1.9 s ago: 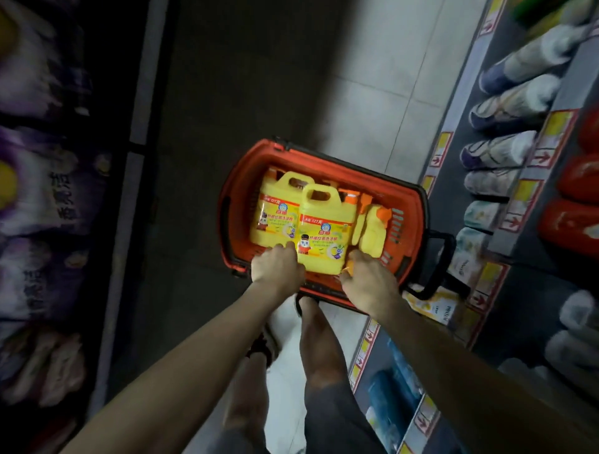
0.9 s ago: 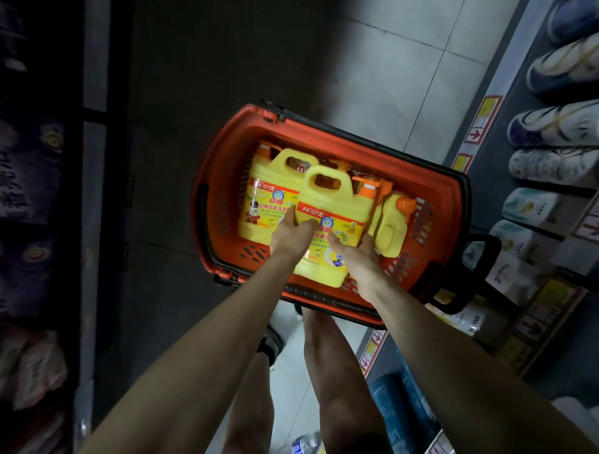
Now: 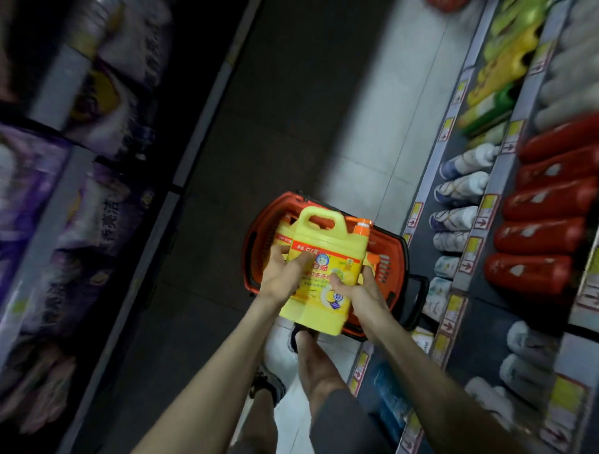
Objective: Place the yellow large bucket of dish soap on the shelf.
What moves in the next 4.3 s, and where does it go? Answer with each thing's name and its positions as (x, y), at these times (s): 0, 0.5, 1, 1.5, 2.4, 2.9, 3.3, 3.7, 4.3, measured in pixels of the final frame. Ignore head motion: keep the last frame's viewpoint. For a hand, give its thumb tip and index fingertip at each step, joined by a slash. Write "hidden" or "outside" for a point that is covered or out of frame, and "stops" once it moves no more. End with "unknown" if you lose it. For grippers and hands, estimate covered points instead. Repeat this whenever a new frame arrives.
large yellow dish soap jug with orange pump: (323, 271) (155, 384) hidden hidden hidden hidden hidden hidden hidden
left hand: (313, 252)/(294, 251) (114, 384)/(95, 344) unknown
right hand: (327, 276)/(342, 266) (142, 425)/(215, 325) unknown

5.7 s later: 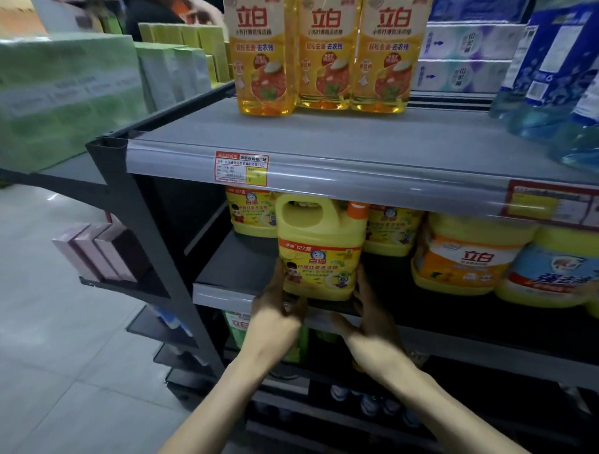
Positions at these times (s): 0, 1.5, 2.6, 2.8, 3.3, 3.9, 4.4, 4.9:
large yellow dish soap jug with orange pump: (320, 248) (316, 217) (318, 218) (318, 218) (318, 218) hidden hidden hidden
left hand: (301, 299)/(295, 255) (302, 253)/(289, 218) (321, 280)/(317, 275) (355, 292)/(351, 276) (576, 401)/(543, 381) outside outside outside
right hand: (329, 313)/(357, 261) (315, 258)/(344, 230) (347, 288)/(350, 269) (381, 306)/(381, 288) outside outside outside outside

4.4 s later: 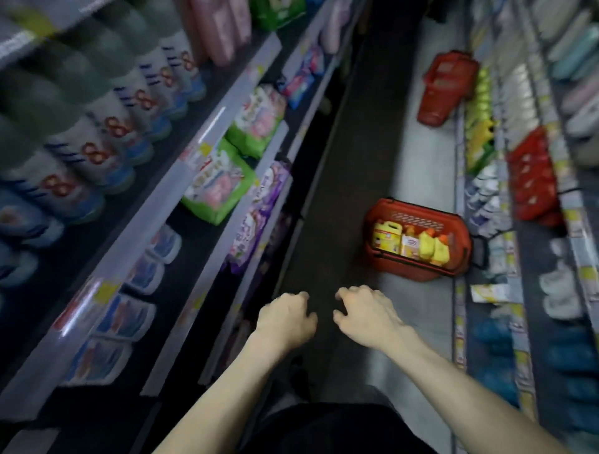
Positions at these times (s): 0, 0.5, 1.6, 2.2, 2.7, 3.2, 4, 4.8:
large yellow dish soap jug with orange pump: (387, 237) (387, 237) (387, 237) (387, 237) (387, 237) (386, 239) (388, 237) (405, 226)
left hand: (314, 311)/(305, 299) (376, 275)/(369, 272) (409, 199)/(400, 204) (393, 208)/(388, 211) (387, 231)/(380, 231) (384, 235)/(373, 237) (391, 238)/(374, 234) (405, 229)/(394, 220)
right hand: (334, 308)/(339, 295) (395, 278)/(400, 276) (423, 205)/(424, 208) (415, 214)/(417, 217) (400, 232)/(401, 233) (395, 230)/(398, 232) (398, 227)/(401, 228) (422, 226)/(418, 219)

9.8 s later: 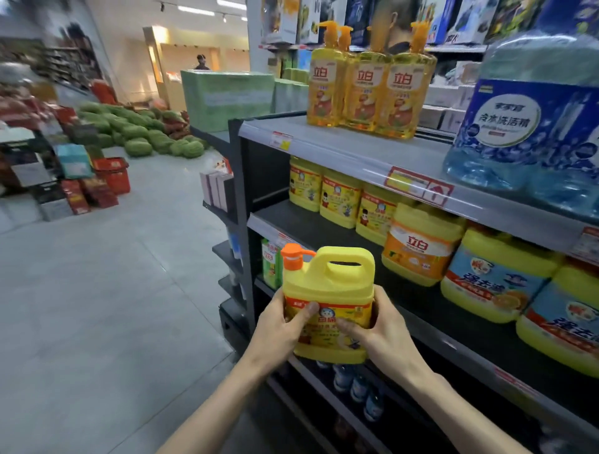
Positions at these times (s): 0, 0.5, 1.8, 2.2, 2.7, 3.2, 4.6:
large yellow dish soap jug with orange pump: (328, 304) (304, 221) (283, 190) (283, 190) (278, 181) (281, 177) (285, 180)
left hand: (317, 300)/(308, 283) (293, 225)/(289, 207) (275, 199)/(276, 178) (268, 213)/(273, 186) (272, 202)/(271, 172) (275, 192)/(279, 171) (283, 232)/(295, 224)
right hand: (336, 319)/(350, 286) (308, 240)/(319, 222) (284, 202)/(314, 194) (275, 222)/(308, 203) (275, 214)/(304, 192) (277, 208)/(308, 189) (303, 242)/(320, 234)

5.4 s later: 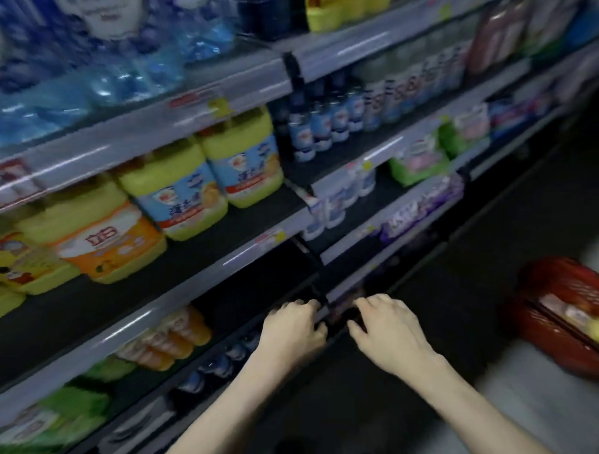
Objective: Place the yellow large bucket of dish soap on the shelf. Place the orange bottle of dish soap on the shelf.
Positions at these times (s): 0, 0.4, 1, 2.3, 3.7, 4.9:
left hand: (326, 319)/(318, 308) (415, 291)/(409, 282) (481, 276)/(473, 274) outside/(594, 250) (573, 314)/(564, 311) (576, 304)/(559, 310)
right hand: (348, 319)/(355, 311) (434, 299)/(441, 295) (520, 292)/(531, 299) outside (583, 325)/(584, 330) (577, 319)/(586, 327)

